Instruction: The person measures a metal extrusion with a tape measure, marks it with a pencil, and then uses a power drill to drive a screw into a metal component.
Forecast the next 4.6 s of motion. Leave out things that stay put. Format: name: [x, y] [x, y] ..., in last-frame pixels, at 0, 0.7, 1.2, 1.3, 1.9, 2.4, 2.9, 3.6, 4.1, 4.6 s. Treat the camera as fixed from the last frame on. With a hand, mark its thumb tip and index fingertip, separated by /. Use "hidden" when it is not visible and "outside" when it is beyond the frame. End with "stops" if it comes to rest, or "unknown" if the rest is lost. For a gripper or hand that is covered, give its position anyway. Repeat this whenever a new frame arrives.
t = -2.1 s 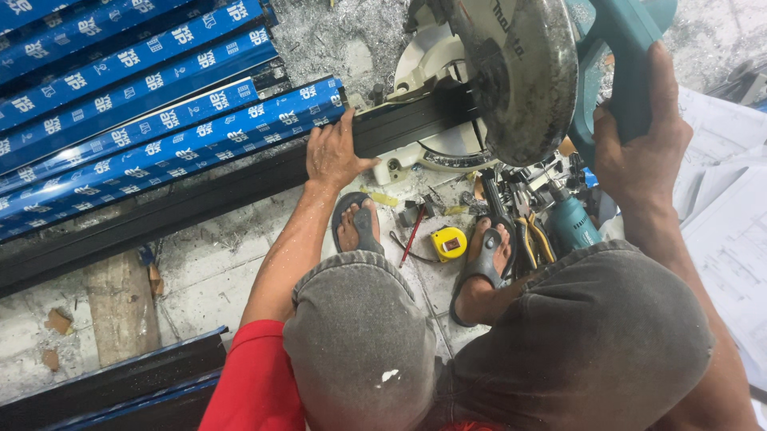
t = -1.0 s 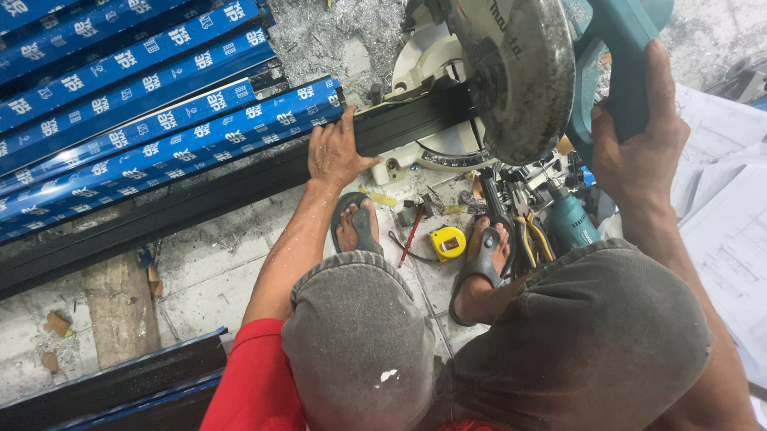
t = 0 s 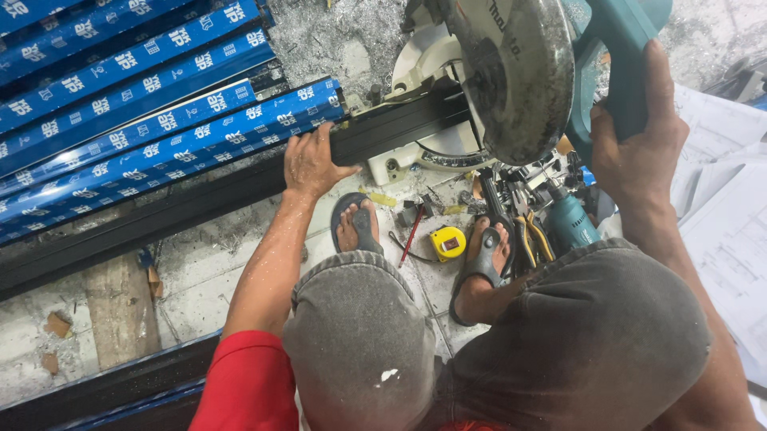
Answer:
left hand: [360, 171]/[329, 125] [358, 172]/[334, 126] [362, 169]/[339, 123] [362, 169]/[339, 123] [364, 169]/[340, 123] stops

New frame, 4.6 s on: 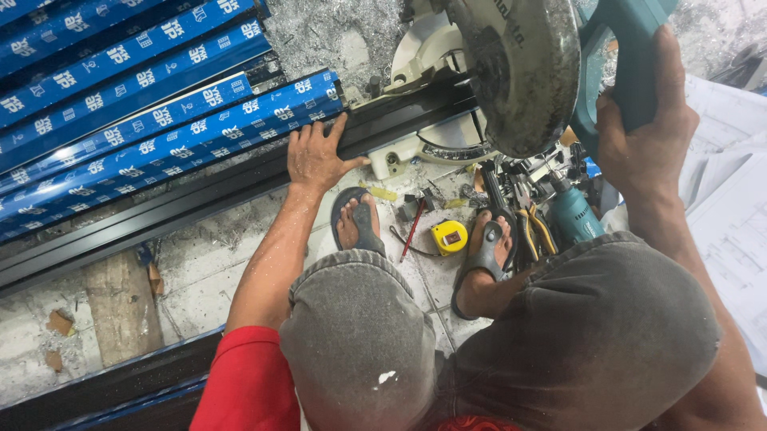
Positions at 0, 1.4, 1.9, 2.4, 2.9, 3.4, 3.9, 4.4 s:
left hand: [368, 161]/[344, 114] [367, 162]/[343, 114] [370, 161]/[345, 114] [372, 160]/[347, 113] [375, 160]/[348, 112] [378, 160]/[340, 118] [380, 159]/[340, 118] [386, 156]/[342, 118]

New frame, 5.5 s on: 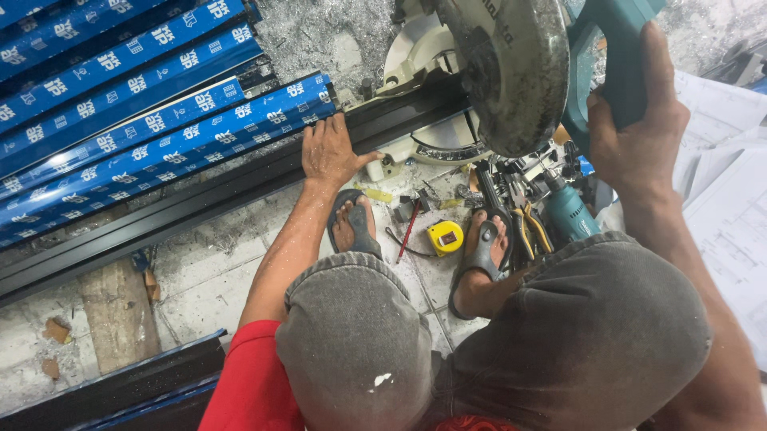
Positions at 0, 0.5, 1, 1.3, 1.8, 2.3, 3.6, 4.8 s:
long black metal extrusion: [231, 188] [227, 200] [217, 208] [220, 204] [227, 196] [237, 186] [253, 176] [256, 177]
Makita miter saw: [535, 66] [546, 37] [540, 35] stops
short metal profile offcut: [406, 208] [406, 208] [406, 208] [406, 208] [409, 202] [448, 153] [419, 132] [418, 133]
left hand: [383, 157]/[337, 120] [359, 179]/[314, 143] [326, 198]/[290, 161] [375, 179]/[353, 136] [394, 171]/[372, 127] [415, 176]/[407, 115] [416, 159]/[404, 103] [415, 158]/[402, 108]
right hand: [602, 96]/[653, 25] [634, 1]/outside unknown

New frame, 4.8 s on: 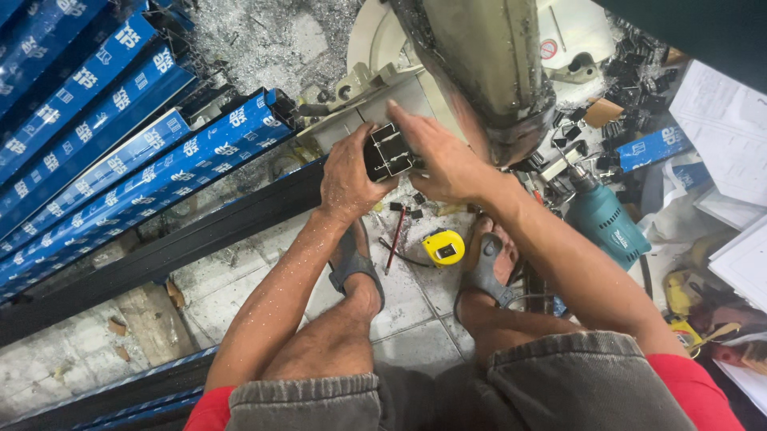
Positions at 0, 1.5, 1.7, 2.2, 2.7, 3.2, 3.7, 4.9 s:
long black metal extrusion: [204, 237] [212, 220] [212, 216] [205, 221] [210, 216] stops
Makita miter saw: [491, 60] outside [501, 6] [481, 89] [491, 89] [497, 87] [501, 84] [503, 83]
short metal profile offcut: [393, 150] [405, 216] stops
left hand: [395, 175]/[370, 121] [356, 173]/[298, 122] [359, 171]/[299, 121] [351, 176]/[302, 126] [356, 170]/[298, 119] [357, 167]/[302, 120] stops
right hand: [412, 176]/[390, 107] outside outside [602, 182]/[747, 32] [607, 188]/[739, 57] [607, 176]/[735, 63] [613, 171]/[738, 66] [609, 171]/[735, 75]

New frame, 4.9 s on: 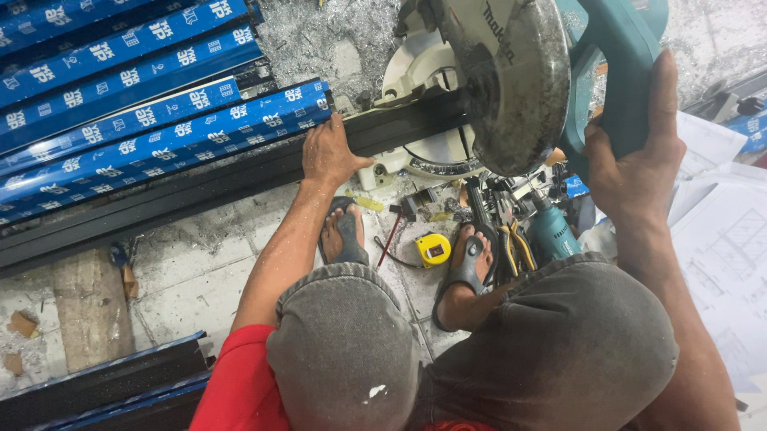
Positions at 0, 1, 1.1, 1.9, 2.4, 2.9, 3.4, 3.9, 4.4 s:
right hand: [600, 127]/[671, 55] [600, 128]/[674, 54] [601, 128]/[673, 54] [598, 132]/[672, 62] [596, 135]/[666, 69] [591, 137]/[660, 76] stops

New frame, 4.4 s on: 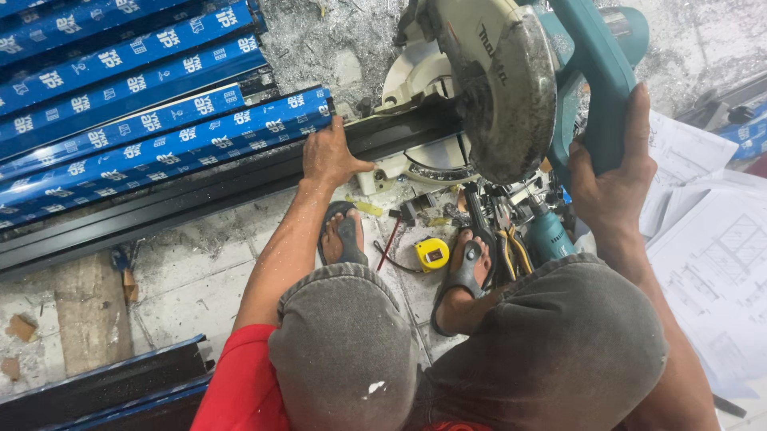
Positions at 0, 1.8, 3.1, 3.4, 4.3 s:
long black metal extrusion: [231, 183] [228, 199] [231, 187] [233, 184] [252, 179]
Makita miter saw: [525, 91] [527, 61] stops
short metal profile offcut: [407, 213] [407, 213] [409, 156] [407, 156] [400, 159]
left hand: [375, 166]/[339, 120] [394, 177]/[375, 134] [409, 177]/[397, 123] [405, 177]/[397, 122] [411, 172]/[401, 128]
right hand: [581, 144]/[647, 87] [587, 117]/[656, 84] [424, 166]/[407, 123] [426, 167]/[407, 125] [424, 198]/[443, 146]

